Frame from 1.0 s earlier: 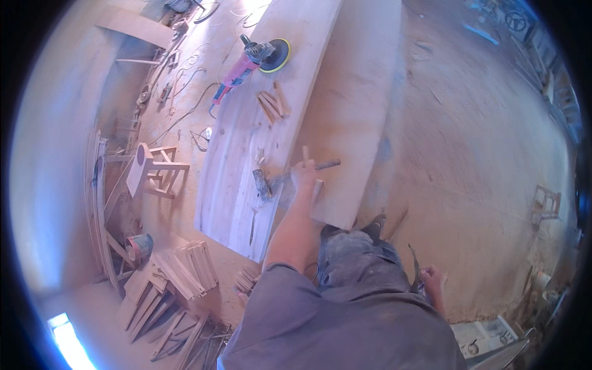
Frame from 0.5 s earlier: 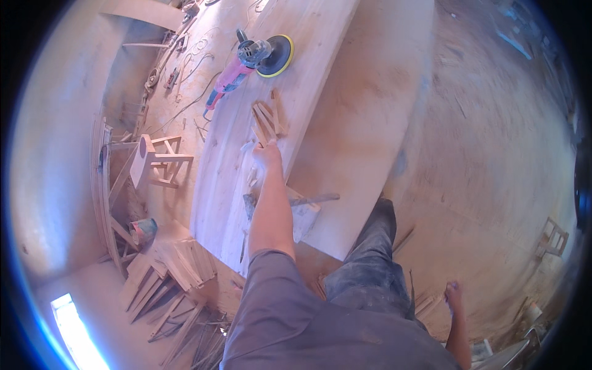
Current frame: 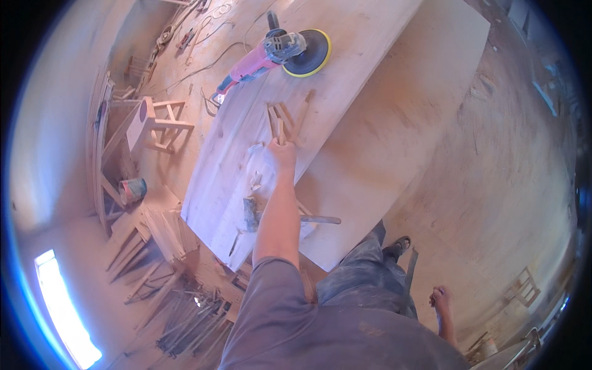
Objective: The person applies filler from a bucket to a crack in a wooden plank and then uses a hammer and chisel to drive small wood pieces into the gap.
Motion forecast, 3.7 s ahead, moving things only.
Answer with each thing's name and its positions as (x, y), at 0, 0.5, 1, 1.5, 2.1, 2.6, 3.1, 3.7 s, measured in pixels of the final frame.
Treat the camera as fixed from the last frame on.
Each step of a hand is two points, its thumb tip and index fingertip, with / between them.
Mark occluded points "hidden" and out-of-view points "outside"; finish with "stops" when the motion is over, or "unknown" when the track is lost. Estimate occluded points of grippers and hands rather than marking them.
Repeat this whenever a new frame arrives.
short flat wood piece: (281, 133) (278, 161) (301, 208) (254, 288) (275, 293) (271, 287) (275, 284) (277, 275)
long thin wood sliver: hidden (297, 163) (311, 197) (254, 229) (247, 229) (245, 234) stops
left hand: (288, 141)/(286, 142) (298, 161)/(294, 157) (315, 221)/(309, 209) (259, 287)/(264, 288) (280, 294)/(283, 297) (276, 292)/(277, 287) (280, 290)/(282, 288) (283, 282)/(283, 277)
right hand: (435, 292)/(434, 291) (416, 223)/(415, 222) (292, 177)/(288, 164) (253, 222)/(257, 217) (251, 222)/(249, 219) (250, 226)/(247, 223) (246, 225)/(249, 225) (247, 221)/(249, 223)

